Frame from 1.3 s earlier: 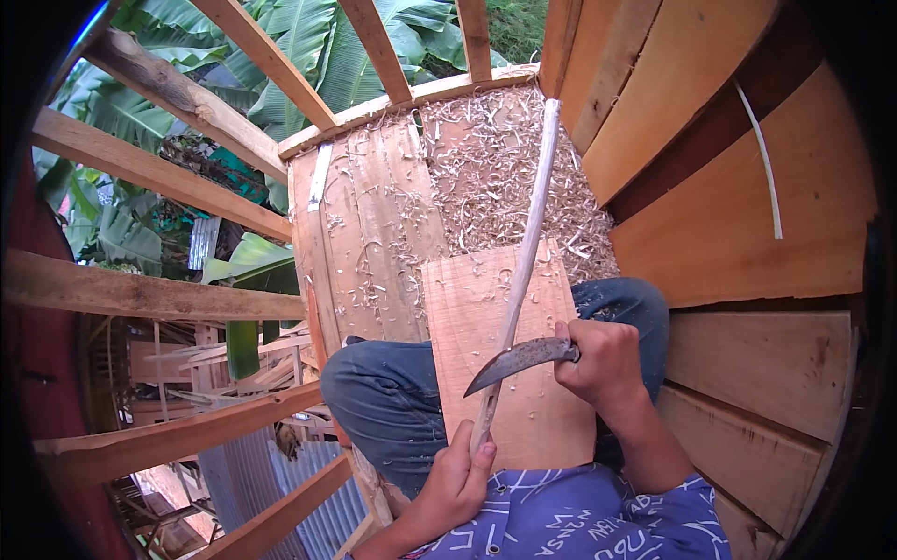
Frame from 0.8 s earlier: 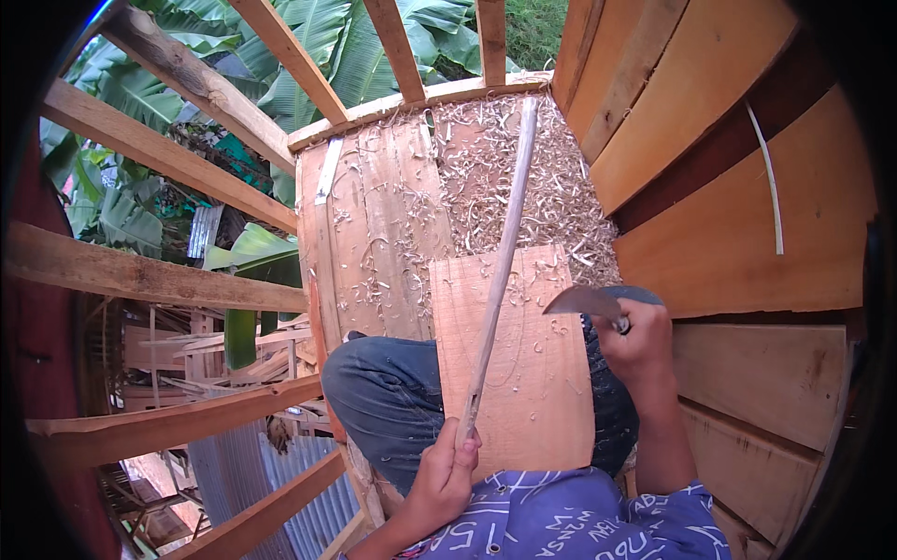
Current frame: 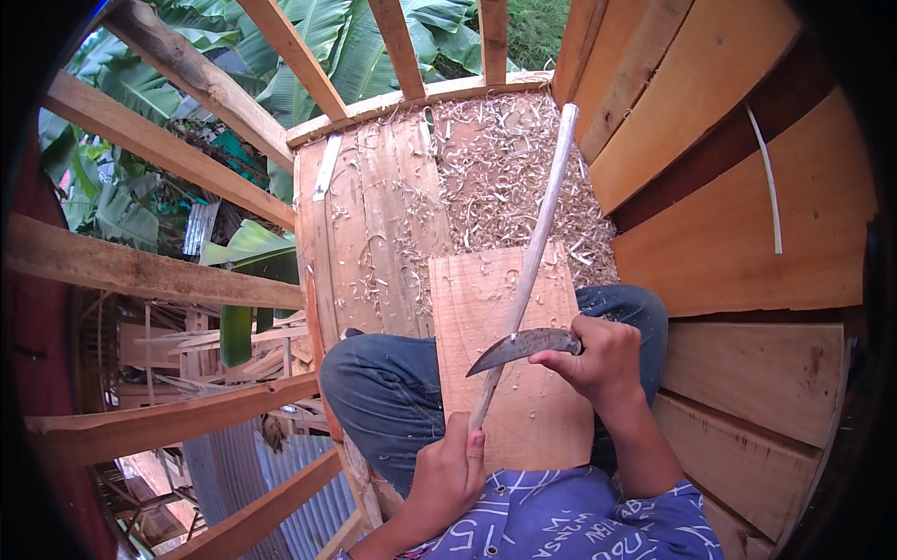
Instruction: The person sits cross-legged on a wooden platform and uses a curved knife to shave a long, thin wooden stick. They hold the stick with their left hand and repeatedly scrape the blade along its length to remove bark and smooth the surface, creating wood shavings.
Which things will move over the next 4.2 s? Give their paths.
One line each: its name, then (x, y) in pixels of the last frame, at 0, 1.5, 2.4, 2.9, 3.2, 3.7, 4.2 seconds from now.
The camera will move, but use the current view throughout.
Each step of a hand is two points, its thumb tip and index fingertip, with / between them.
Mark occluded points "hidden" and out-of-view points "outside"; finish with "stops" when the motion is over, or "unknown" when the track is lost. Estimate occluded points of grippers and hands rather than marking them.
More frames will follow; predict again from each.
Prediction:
long thin wooden stick: (531, 269) (520, 275) (489, 266) (509, 274) (546, 285) (520, 273) (528, 279)
curved knife: (527, 343) (518, 348) (491, 373) (522, 318) (578, 236) (501, 366) (533, 320)
left hand: (480, 432)/(473, 432) (476, 434)/(482, 446) (454, 429)/(469, 444) (469, 440)/(483, 454) (485, 448)/(495, 462) (475, 431)/(477, 441) (483, 443)/(481, 445)
right hand: (524, 363)/(584, 353) (516, 365)/(576, 353) (491, 391)/(547, 376) (510, 342)/(574, 330) (564, 270)/(604, 292) (505, 381)/(557, 369) (531, 332)/(588, 328)

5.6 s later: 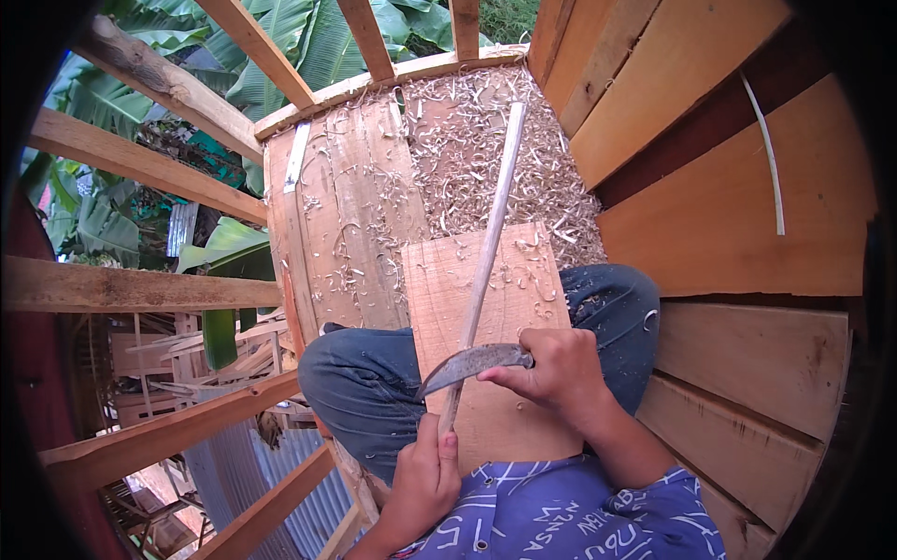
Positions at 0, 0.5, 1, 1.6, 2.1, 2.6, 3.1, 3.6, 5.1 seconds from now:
long thin wooden stick: (485, 266) (502, 265) (511, 280) (491, 255) (497, 261) (495, 254) (501, 253) (536, 270) (526, 283)
curved knife: (476, 360) (487, 368) (597, 229) (495, 352) (507, 316) (490, 351) (502, 353) (584, 212) (596, 181)
left hand: (453, 434)/(449, 438) (458, 433)/(451, 436) (462, 445)/(454, 445) (460, 433)/(450, 427) (472, 439)/(460, 428) (448, 434)/(445, 420) (456, 441)/(452, 426) (469, 453)/(464, 436) (466, 451)/(472, 440)
right hand: (487, 372)/(542, 357) (496, 382)/(550, 365) (584, 258)/(616, 293) (491, 375)/(562, 352) (519, 311)/(578, 314) (496, 365)/(556, 355) (515, 359)/(571, 344) (568, 247)/(612, 279) (585, 208)/(620, 252)

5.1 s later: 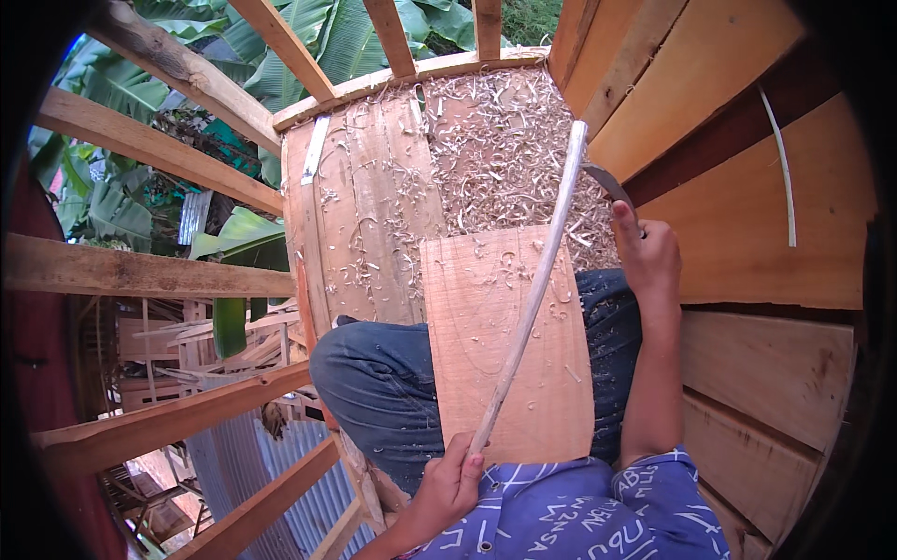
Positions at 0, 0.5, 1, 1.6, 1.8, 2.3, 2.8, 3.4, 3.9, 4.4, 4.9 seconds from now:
long thin wooden stick: (541, 284) (498, 258) (513, 263) (530, 274) (494, 264) (528, 266) (500, 261) (504, 263) (532, 271) (510, 288) (508, 257)
curved knife: (612, 188) (497, 348) (512, 363) (601, 221) (539, 324) (540, 282) (523, 336) (558, 270) (523, 319) (678, 191) (508, 305)
left hand: (475, 448)/(481, 437) (464, 433)/(473, 431) (464, 440)/(483, 444) (462, 453)/(482, 459) (455, 440)/(479, 449) (471, 449)/(492, 454) (462, 440)/(479, 444) (474, 457)/(481, 459) (478, 452)/(484, 454) (464, 459)/(470, 461) (461, 453)/(470, 456)
right hand: (601, 214)/(632, 258) (503, 363)/(563, 350) (527, 368)/(578, 355) (588, 250)/(615, 285) (541, 335)/(586, 335) (534, 300)/(592, 298) (528, 350)/(580, 341) (567, 276)/(612, 290) (515, 349)/(575, 329) (660, 210)/(663, 260) (500, 331)/(564, 319)

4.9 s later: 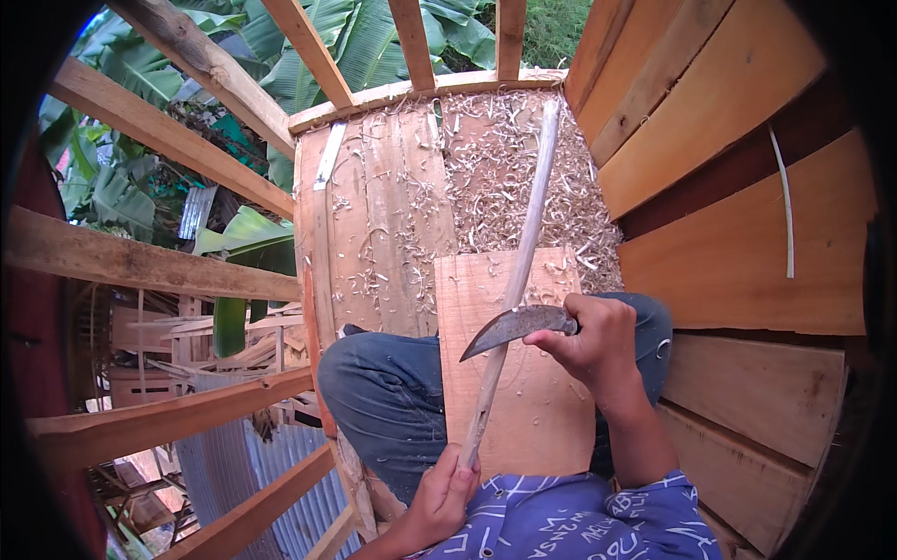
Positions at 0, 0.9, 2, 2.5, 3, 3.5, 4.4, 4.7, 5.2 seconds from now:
long thin wooden stick: (521, 276) (529, 277) (550, 267) (549, 270) (541, 276) (541, 262) (562, 294) (570, 266) (620, 277)
curved knife: (521, 322) (508, 344) (561, 282) (541, 336) (609, 265) (532, 370) (611, 273) (593, 340) (630, 322)
left hand: (467, 465)/(475, 469) (471, 453)/(478, 461) (479, 446)/(483, 451) (480, 446)/(486, 455) (482, 451)/(478, 448) (486, 441)/(474, 426) (495, 452)/(490, 435) (504, 432)/(499, 411) (524, 446)/(522, 449)
right hand: (513, 348)/(574, 338) (530, 330)/(565, 323) (571, 298)/(605, 305) (547, 353)/(590, 347) (613, 284)/(625, 306) (535, 384)/(574, 376) (617, 293)/(633, 313) (581, 363)/(575, 366) (565, 360)/(567, 372)

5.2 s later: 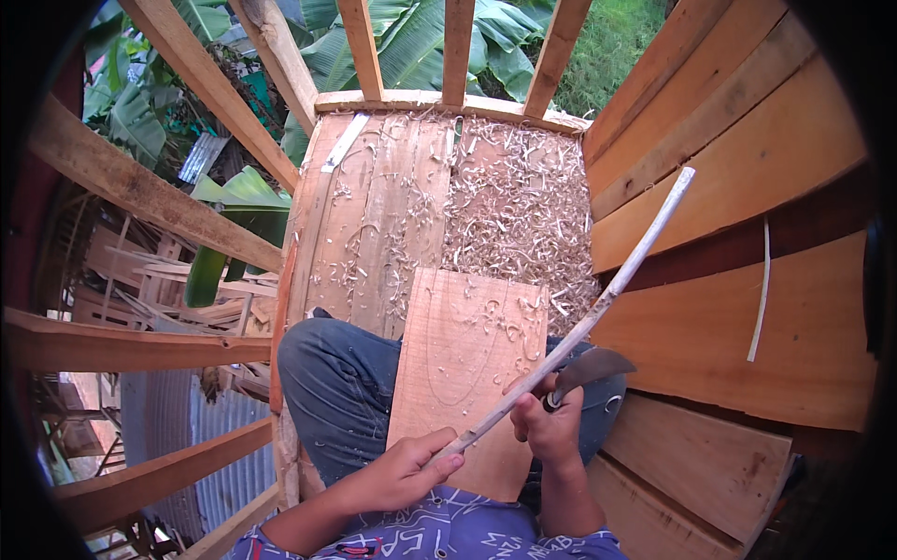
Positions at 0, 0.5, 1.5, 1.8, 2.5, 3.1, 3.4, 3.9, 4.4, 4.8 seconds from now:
long thin wooden stick: (586, 325) (572, 294) (540, 281) (548, 284) (527, 276) (519, 288) (530, 294) (520, 305) (565, 319) (553, 296)
curved knife: (586, 368) (494, 416) (491, 409) (504, 407) (489, 408) (495, 397) (506, 386) (617, 347) (564, 354) (507, 419)
left hand: (461, 461)/(458, 464) (470, 443)/(462, 431) (453, 428)/(457, 434) (464, 449)/(467, 443) (460, 448)/(463, 449) (456, 448)/(455, 441) (462, 458)/(462, 448) (456, 464)/(456, 457) (472, 477)/(470, 465) (469, 465)/(466, 448)
right hand: (517, 389)/(516, 402) (520, 390)/(533, 414) (513, 388)/(533, 413) (530, 375)/(543, 401) (512, 383)/(527, 405) (521, 376)/(530, 394) (526, 364)/(535, 384) (599, 353)/(598, 371) (569, 355)/(573, 376) (520, 391)/(531, 414)

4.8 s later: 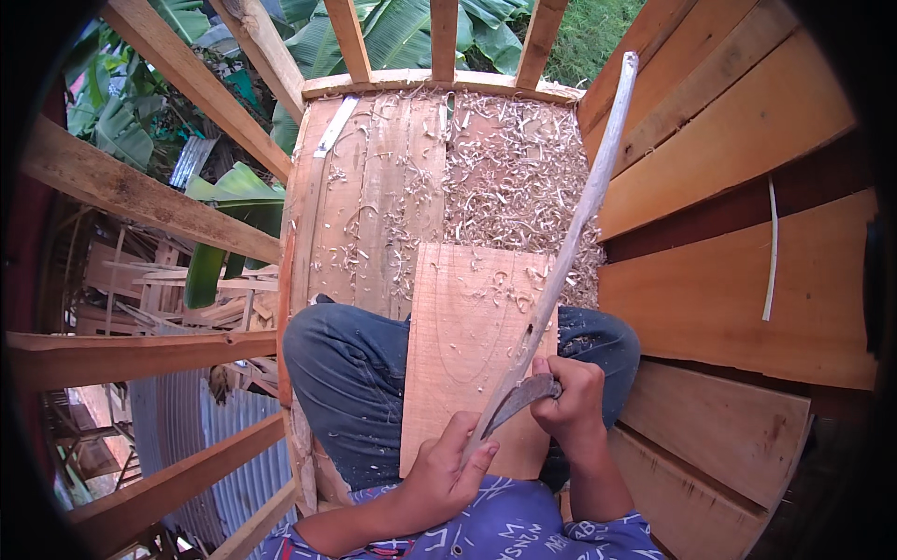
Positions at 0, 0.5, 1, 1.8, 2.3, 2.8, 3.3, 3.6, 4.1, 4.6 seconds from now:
long thin wooden stick: (563, 263) (545, 268) (596, 297) (562, 287) (551, 256) (545, 262) (570, 281) (588, 305) (585, 279) (567, 264)
curved knife: (524, 393) (581, 338) (609, 300) (595, 346) (500, 391) (588, 334) (561, 338) (662, 290) (590, 311) (515, 401)
left hand: (489, 444)/(485, 426) (478, 440)/(476, 423) (493, 458)/(489, 442) (486, 430)/(494, 427) (469, 421)/(469, 441) (479, 440)/(479, 455) (498, 443)/(485, 448) (495, 462)/(483, 471) (490, 449)/(477, 450) (472, 427)/(471, 421)
right hand: (535, 364)/(548, 386) (577, 337)/(577, 346) (589, 305)/(591, 322) (520, 362)/(505, 362) (524, 376)/(538, 393) (589, 332)/(593, 350) (582, 324)/(586, 346) (636, 303)/(634, 327) (604, 311)/(608, 336) (533, 373)/(549, 397)

